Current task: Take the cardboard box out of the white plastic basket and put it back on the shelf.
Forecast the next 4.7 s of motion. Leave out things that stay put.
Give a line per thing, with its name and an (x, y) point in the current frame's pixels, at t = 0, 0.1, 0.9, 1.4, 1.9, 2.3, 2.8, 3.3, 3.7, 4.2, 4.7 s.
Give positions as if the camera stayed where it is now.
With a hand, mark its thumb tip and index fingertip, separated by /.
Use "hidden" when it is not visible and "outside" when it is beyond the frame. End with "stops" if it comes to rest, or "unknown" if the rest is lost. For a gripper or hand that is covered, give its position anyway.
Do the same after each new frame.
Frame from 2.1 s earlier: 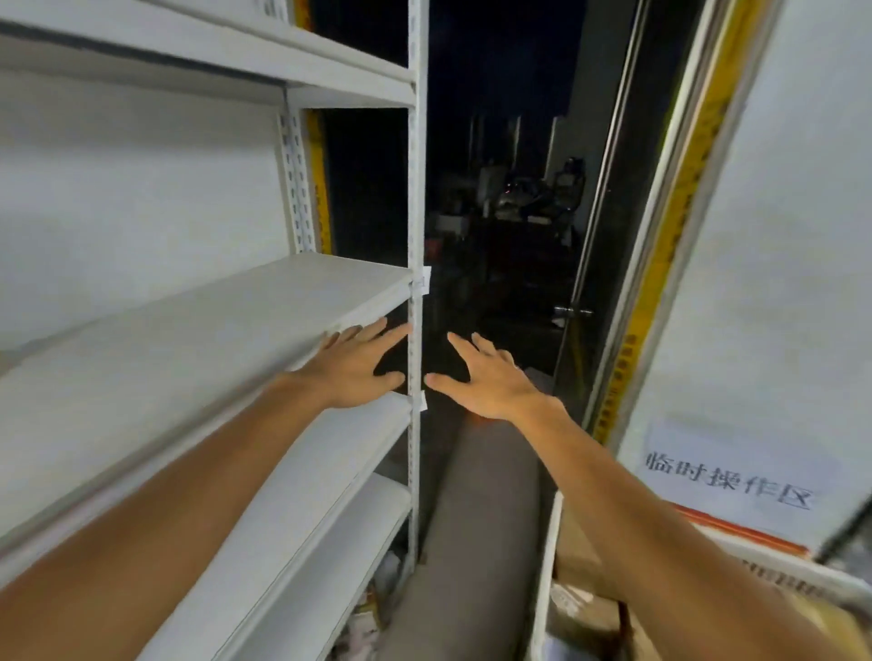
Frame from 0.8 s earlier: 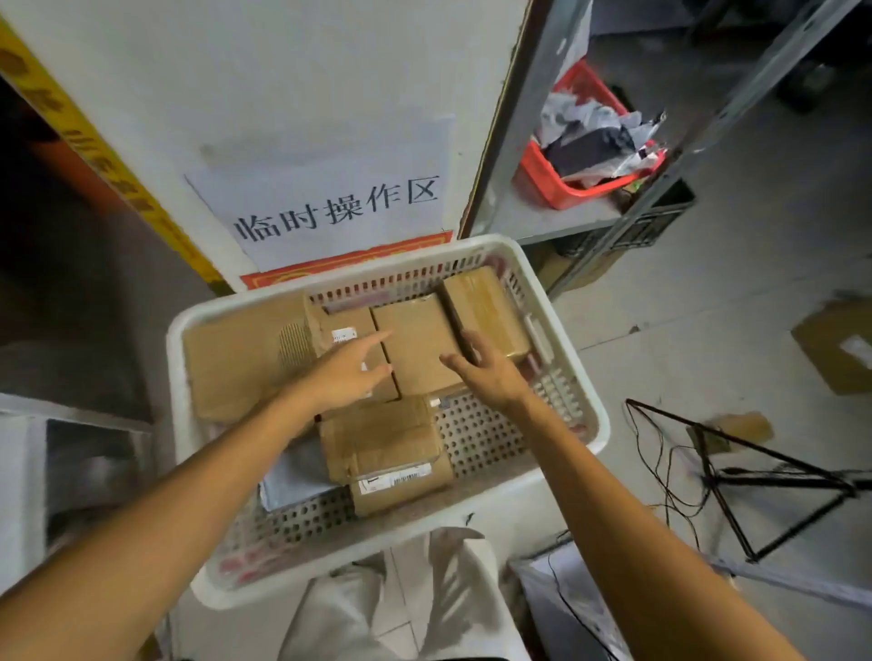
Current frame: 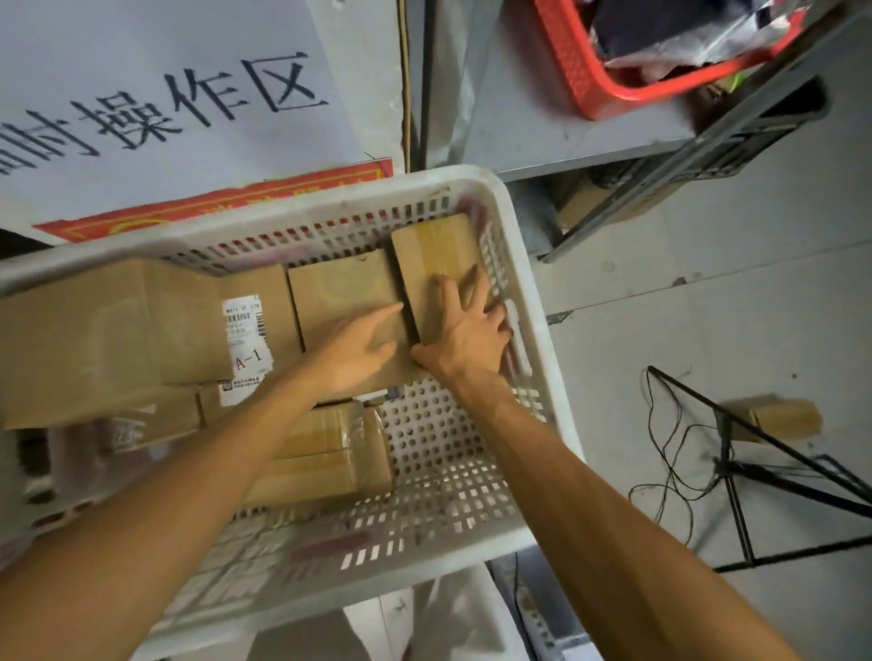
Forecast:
cardboard box with slanted red-marked label: (443, 277) (444, 279) (308, 416) (28, 462) hidden hidden hidden hidden hidden hidden hidden
left hand: (393, 342)/(400, 299) (393, 345)/(400, 301) (258, 455)/(303, 388) (5, 570)/(23, 427) unknown
right hand: (414, 349)/(439, 283) (410, 350)/(439, 284) (306, 484)/(380, 404) (92, 581)/(144, 426) unknown

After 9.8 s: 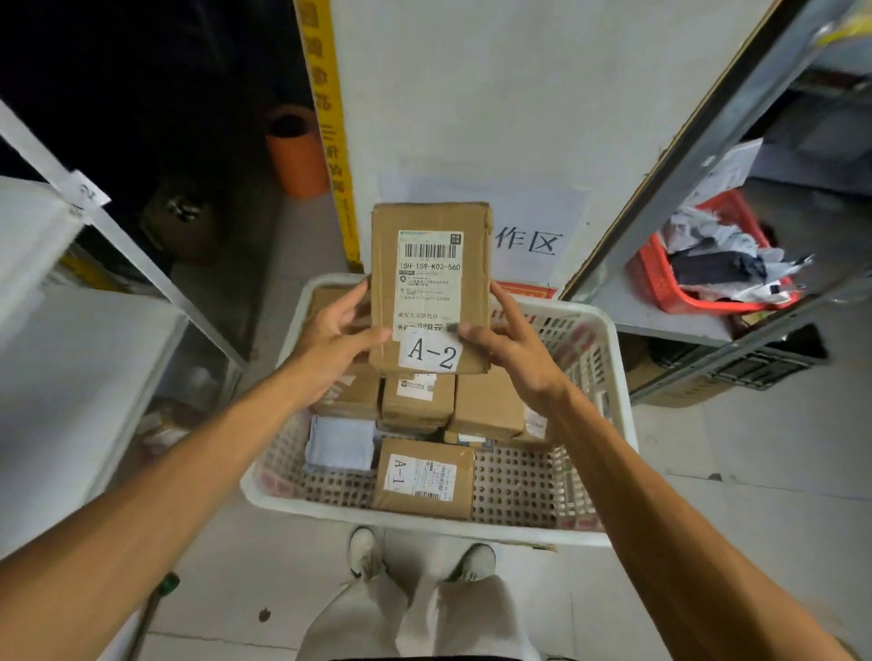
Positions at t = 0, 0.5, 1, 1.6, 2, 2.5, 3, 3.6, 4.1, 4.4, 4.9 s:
taped cardboard box with A-2 label: (431, 288) (170, 247) hidden hidden hidden hidden hidden hidden hidden hidden hidden
left hand: (394, 336)/(379, 277) (131, 350)/(39, 252) unknown
right hand: (454, 333)/(480, 281) (260, 301)/(272, 205) outside unknown

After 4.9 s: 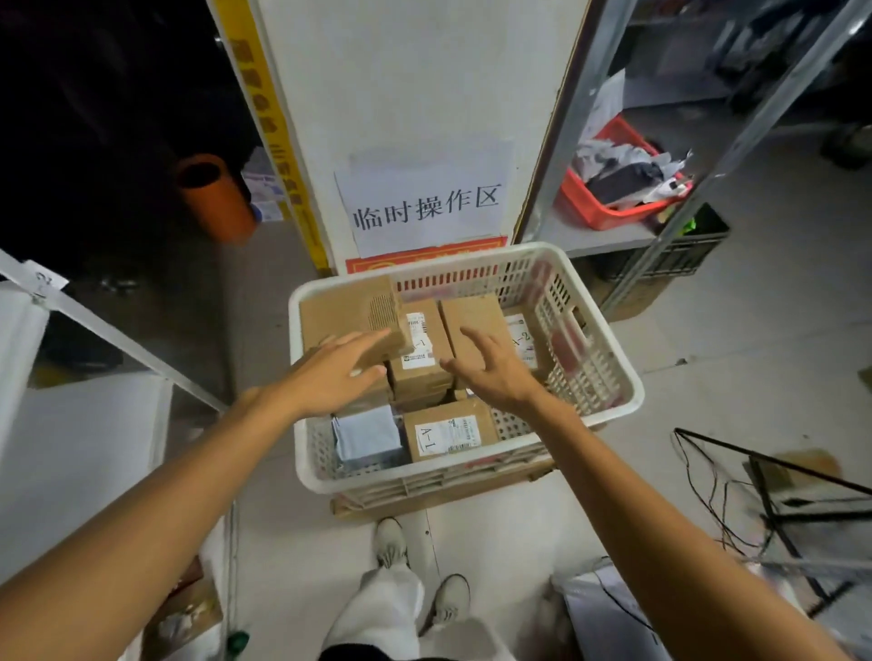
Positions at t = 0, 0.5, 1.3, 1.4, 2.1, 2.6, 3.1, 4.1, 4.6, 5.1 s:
cardboard box with torn A-2 label: (476, 331) (476, 331) (473, 338) (474, 338) (479, 342) (495, 342) (505, 332) (397, 190) (225, 194) outside
left hand: (383, 365)/(389, 323) (441, 346)/(445, 322) (495, 365)/(480, 321) (488, 372)/(481, 322) (506, 367)/(495, 332) (494, 349)/(479, 315) (488, 336)/(470, 312) (403, 208)/(360, 180) (175, 240)/(158, 205) outside
right hand: (440, 356)/(461, 323) (493, 338)/(508, 323) (492, 333)/(500, 328) (489, 334)/(499, 329) (509, 342)/(512, 335) (517, 338)/(527, 333) (527, 329)/(529, 323) (440, 192)/(448, 166) (295, 209)/(270, 180) (23, 330)/(25, 281)

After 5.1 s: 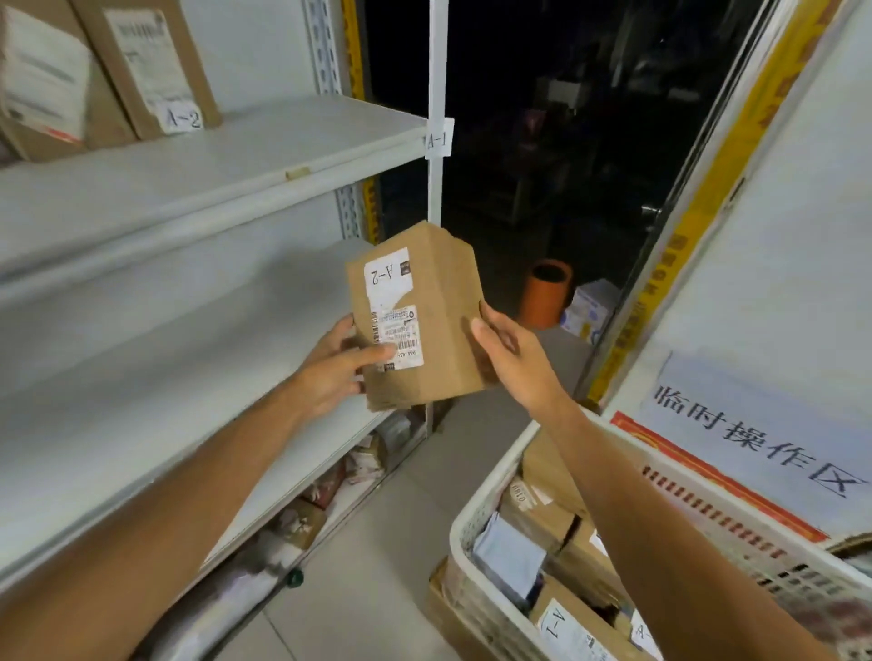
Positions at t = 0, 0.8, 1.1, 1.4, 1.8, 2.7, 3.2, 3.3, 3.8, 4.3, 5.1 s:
cardboard box with torn A-2 label: (420, 316) (75, 22) outside outside outside (245, 42) (277, 38) (282, 28) (293, 32) (259, 24) (242, 25)
left hand: (396, 355)/(385, 317) (223, 160)/(197, 78) (220, 118)/(193, 50) (242, 69)/outside (254, 73)/outside (227, 58)/(191, 1) (252, 84)/(208, 44) (249, 66)/(213, 23) (270, 44)/(270, 15) (259, 89)/(258, 25) (400, 140)/(413, 102)
right hand: (463, 329)/(474, 304) (338, 152)/(350, 106) (284, 111)/(315, 51) (289, 83)/(313, 47) (298, 87)/(336, 25) (267, 78)/(270, 19) (288, 62)/(293, 13) (294, 51)/(304, 15) (292, 57)/(303, 24) (272, 61)/(282, 48) (428, 150)/(460, 125)

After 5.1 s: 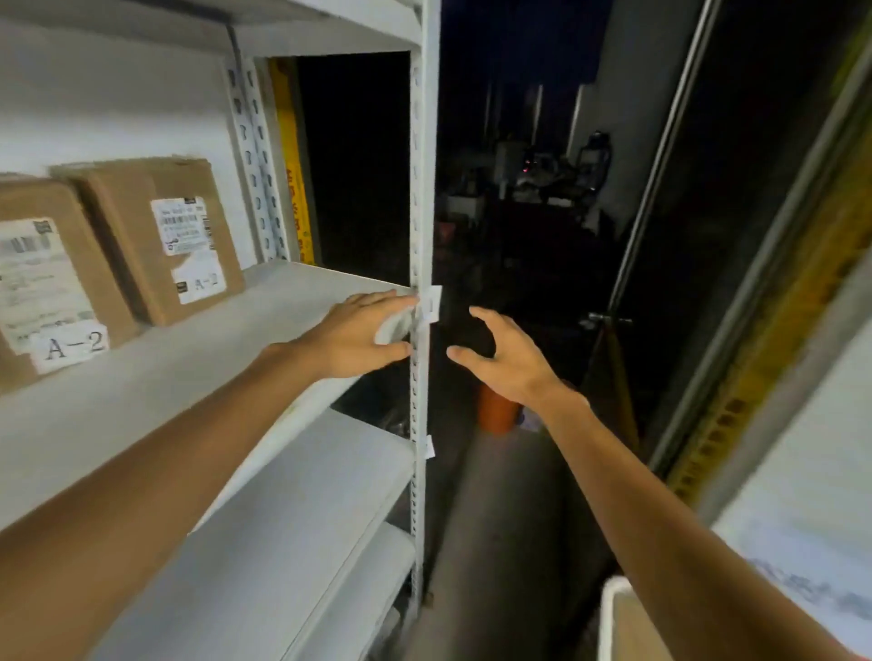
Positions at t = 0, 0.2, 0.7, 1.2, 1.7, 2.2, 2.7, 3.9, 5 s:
large cardboard box with torn ribbed patch: (635, 630) (635, 630) (635, 630) (635, 630) (736, 660) outside outside outside outside
left hand: (412, 343)/(417, 294) (532, 422)/(540, 367) outside outside outside/(671, 645) outside/(690, 630) outside outside unknown
right hand: (447, 348)/(470, 308) (573, 423)/(602, 382) outside outside outside outside outside outside unknown

